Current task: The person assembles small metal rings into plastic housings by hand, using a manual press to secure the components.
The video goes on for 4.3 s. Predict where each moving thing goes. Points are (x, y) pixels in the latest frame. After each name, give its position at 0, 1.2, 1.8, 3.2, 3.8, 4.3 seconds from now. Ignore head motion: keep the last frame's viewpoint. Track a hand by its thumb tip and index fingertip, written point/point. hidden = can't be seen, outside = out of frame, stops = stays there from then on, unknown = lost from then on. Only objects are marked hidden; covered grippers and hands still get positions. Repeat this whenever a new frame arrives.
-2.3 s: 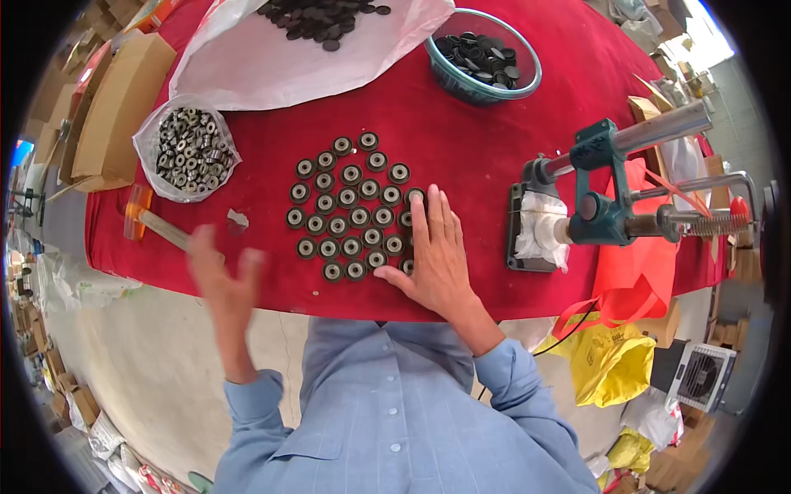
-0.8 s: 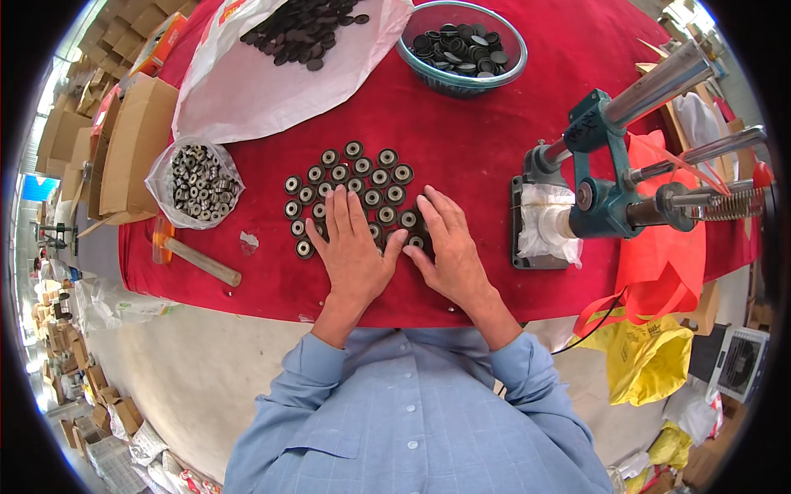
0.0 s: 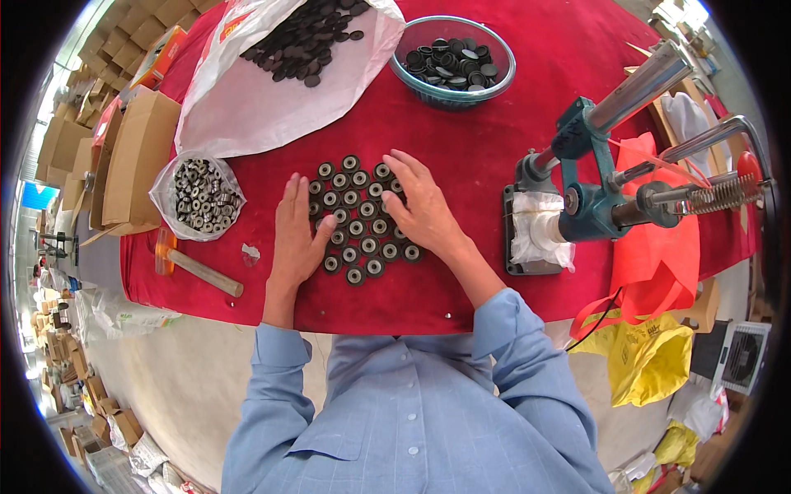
handful of black plastic caps: hidden (452, 69) (441, 73) (410, 55) (338, 180) (333, 213)
left hand: (332, 218)/(302, 180) (436, 100)/(443, 44) (422, 107)/(440, 61) (403, 60)/(411, 38) (335, 185)/(334, 162) (341, 228)/(335, 189)
right hand: (387, 196)/(389, 157) (443, 103)/(458, 50) (437, 108)/(450, 67) (417, 68)/(426, 45) (347, 186)/(351, 162) (345, 216)/(345, 188)

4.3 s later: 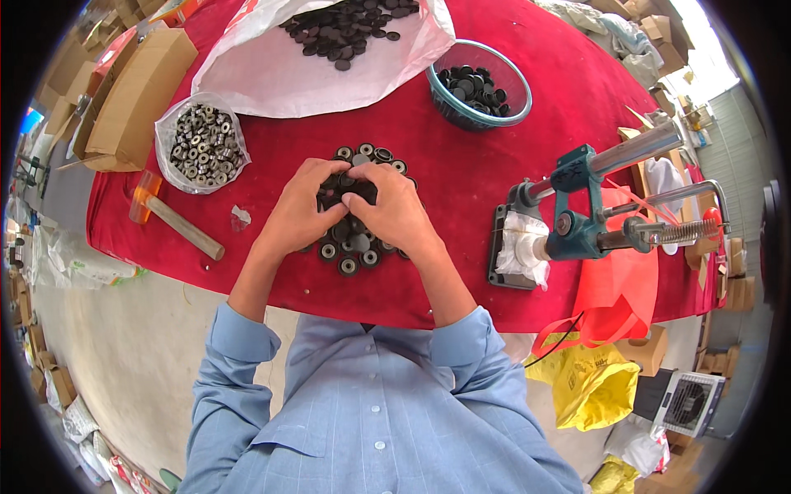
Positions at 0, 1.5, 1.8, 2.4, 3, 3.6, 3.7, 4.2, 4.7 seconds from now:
black plastic cap: hidden (283, 242) (290, 240) (304, 238) stops
black plastic cap: hidden hidden (368, 214) (418, 221) (424, 231) stops
black plastic cap: hidden hidden hidden (317, 252) (317, 252) (317, 252) (317, 252) (313, 258) (315, 279)
left hand: (343, 209)/(346, 170) (289, 243)/(283, 225) (295, 246)/(294, 230) (305, 256)/(307, 239) (293, 266)/(306, 243) (293, 269)/(306, 243) (298, 267)/(306, 242) (322, 271)/(326, 246) (336, 282)/(338, 265)
right hand: (350, 198)/(354, 172) (372, 218)/(371, 194) (370, 226)/(368, 203) (425, 225)/(424, 203) (426, 242)/(427, 226) (436, 259)/(428, 230) (435, 260)/(428, 230) (396, 282)/(399, 262) (391, 286)/(397, 266)

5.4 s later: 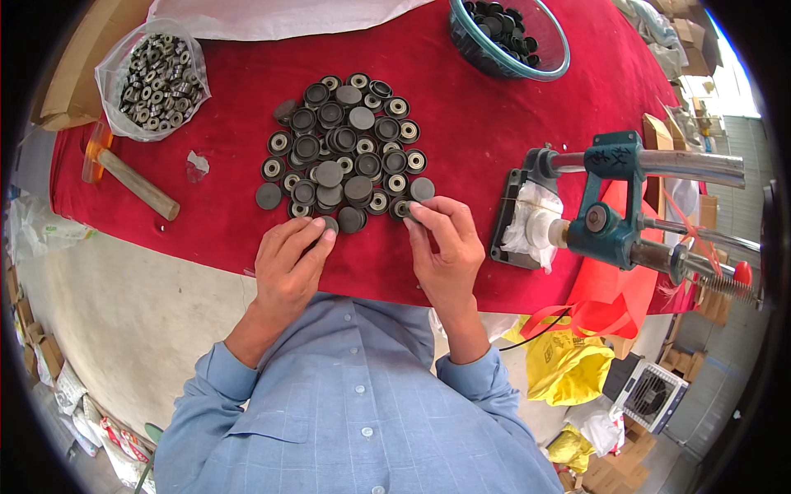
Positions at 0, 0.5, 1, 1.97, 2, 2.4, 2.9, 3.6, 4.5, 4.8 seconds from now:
black plastic cap: (304, 191) (304, 191) (304, 191) (301, 198) (301, 198) (279, 215) (298, 216) stops
black plastic cap: (358, 189) (358, 189) (358, 189) (358, 189) (358, 189) (358, 189) (352, 189) (380, 198) (378, 206) hidden
left hand: (324, 243)/(331, 231) (320, 257)/(330, 240) (320, 264)/(332, 246) (307, 208)/(305, 186) (307, 207)/(304, 185) (283, 218)/(284, 198) (284, 229)/(295, 202) (299, 231)/(303, 205) (291, 233)/(301, 211) (290, 240)/(302, 215)
right hand: (410, 217)/(414, 206) (402, 216)/(403, 199) (412, 235)/(403, 209) (366, 240)/(359, 215) (367, 241)/(359, 216) (369, 252)/(360, 221) (355, 205)/(353, 177) (380, 213)/(382, 197) (393, 230)/(386, 207) (363, 200)/(368, 175)

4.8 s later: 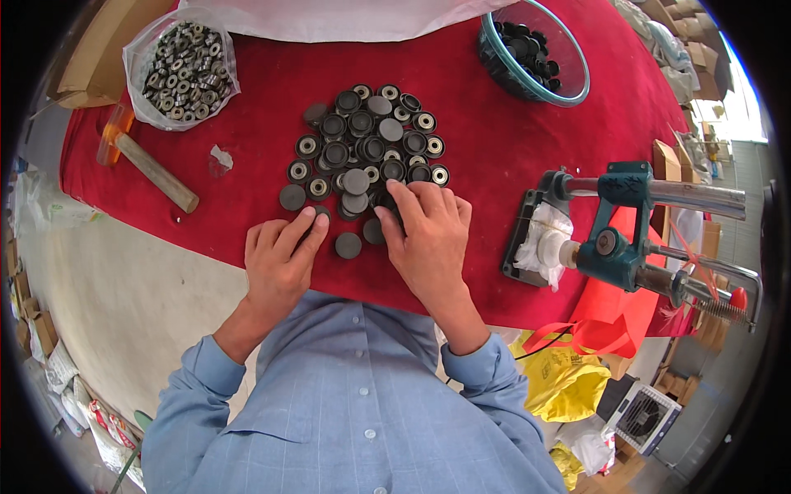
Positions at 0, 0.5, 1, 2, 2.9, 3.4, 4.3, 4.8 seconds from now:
black plastic cap: (355, 201) (357, 200) (331, 195) (319, 186) hidden hidden (321, 192) (321, 192)
black plastic cap: hidden hidden hidden (422, 174) (382, 191) (378, 200) stops
black plastic cap: (356, 182) (356, 182) (356, 182) (356, 182) (356, 173) (355, 174) (350, 204) (359, 211)
left hand: (308, 242)/(324, 218) (359, 222)/(352, 188) (329, 210)/(326, 183) (320, 204)/(322, 183) (347, 194)/(351, 165) (356, 194)/(360, 172) (344, 230)/(351, 209) (351, 245)/(362, 220)
right hand: (386, 209)/(394, 185) (409, 204)/(417, 182) (425, 206)/(427, 186) (420, 182)/(428, 157) (390, 210)/(385, 195) (389, 239)/(384, 210) (396, 174)/(400, 153) (419, 179)/(420, 169)

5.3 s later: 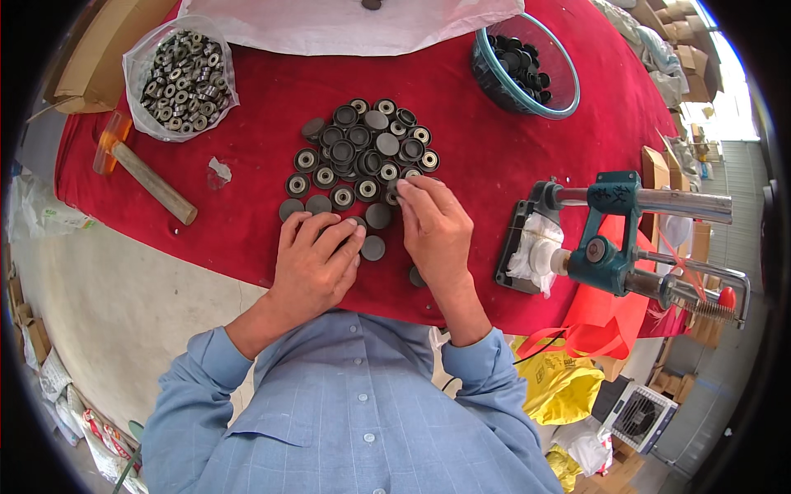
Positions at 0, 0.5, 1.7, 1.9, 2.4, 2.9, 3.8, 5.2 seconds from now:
black plastic cap: hidden hidden (334, 157) (281, 185) (297, 182) (303, 185) hidden hidden
black plastic cap: hidden hidden hidden (367, 164) (376, 168) (365, 191) (368, 197) (368, 197)
black plastic cap: hidden hidden hidden hidden hidden hidden (410, 150) (410, 178)
left hand: (348, 258)/(361, 232) (348, 259)/(362, 232) (321, 167)/(329, 148) (276, 181)/(276, 168) (291, 193)/(290, 173) (304, 226)/(306, 188) (304, 203)/(308, 174) (320, 204)/(325, 188)
right hand: (404, 203)/(399, 185) (402, 203)/(398, 186) (394, 183)/(394, 156) (364, 177)/(368, 150) (368, 183)/(372, 160) (375, 203)/(370, 191) (411, 169)/(420, 141) (422, 213)/(410, 183)

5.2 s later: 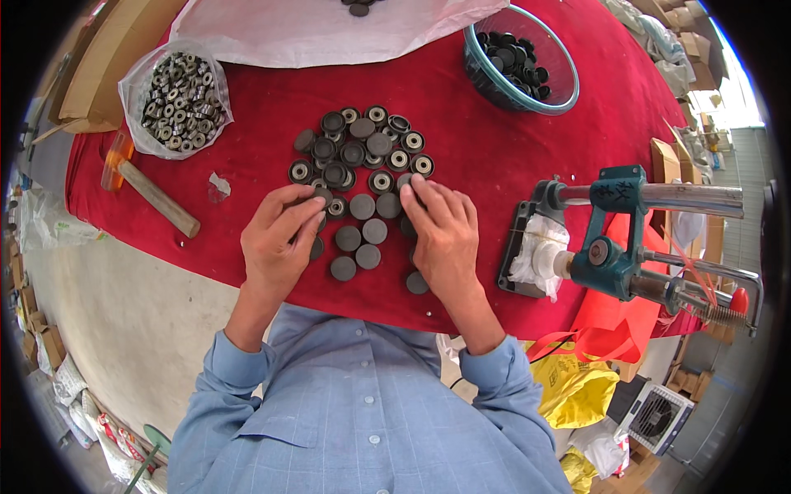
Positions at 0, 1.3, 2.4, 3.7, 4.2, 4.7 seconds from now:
black plastic cap: (320, 198) (330, 211) (339, 206) stops
black plastic cap: (335, 174) (335, 176) (434, 196) (429, 200) (429, 201) hidden
black plastic cap: (305, 141) (305, 141) (305, 141) (307, 138) (295, 160) (303, 170)
left hand: (317, 214)/(319, 198) (329, 244)/(338, 221) (337, 238)/(341, 216) (304, 146)/(308, 127) (289, 177)/(292, 162) (299, 201)/(306, 179)
right hand: (421, 219)/(407, 189) (333, 184)/(330, 156) (440, 203)/(441, 194) (420, 233)/(426, 204) (432, 227)/(432, 201) (347, 153)/(350, 135)

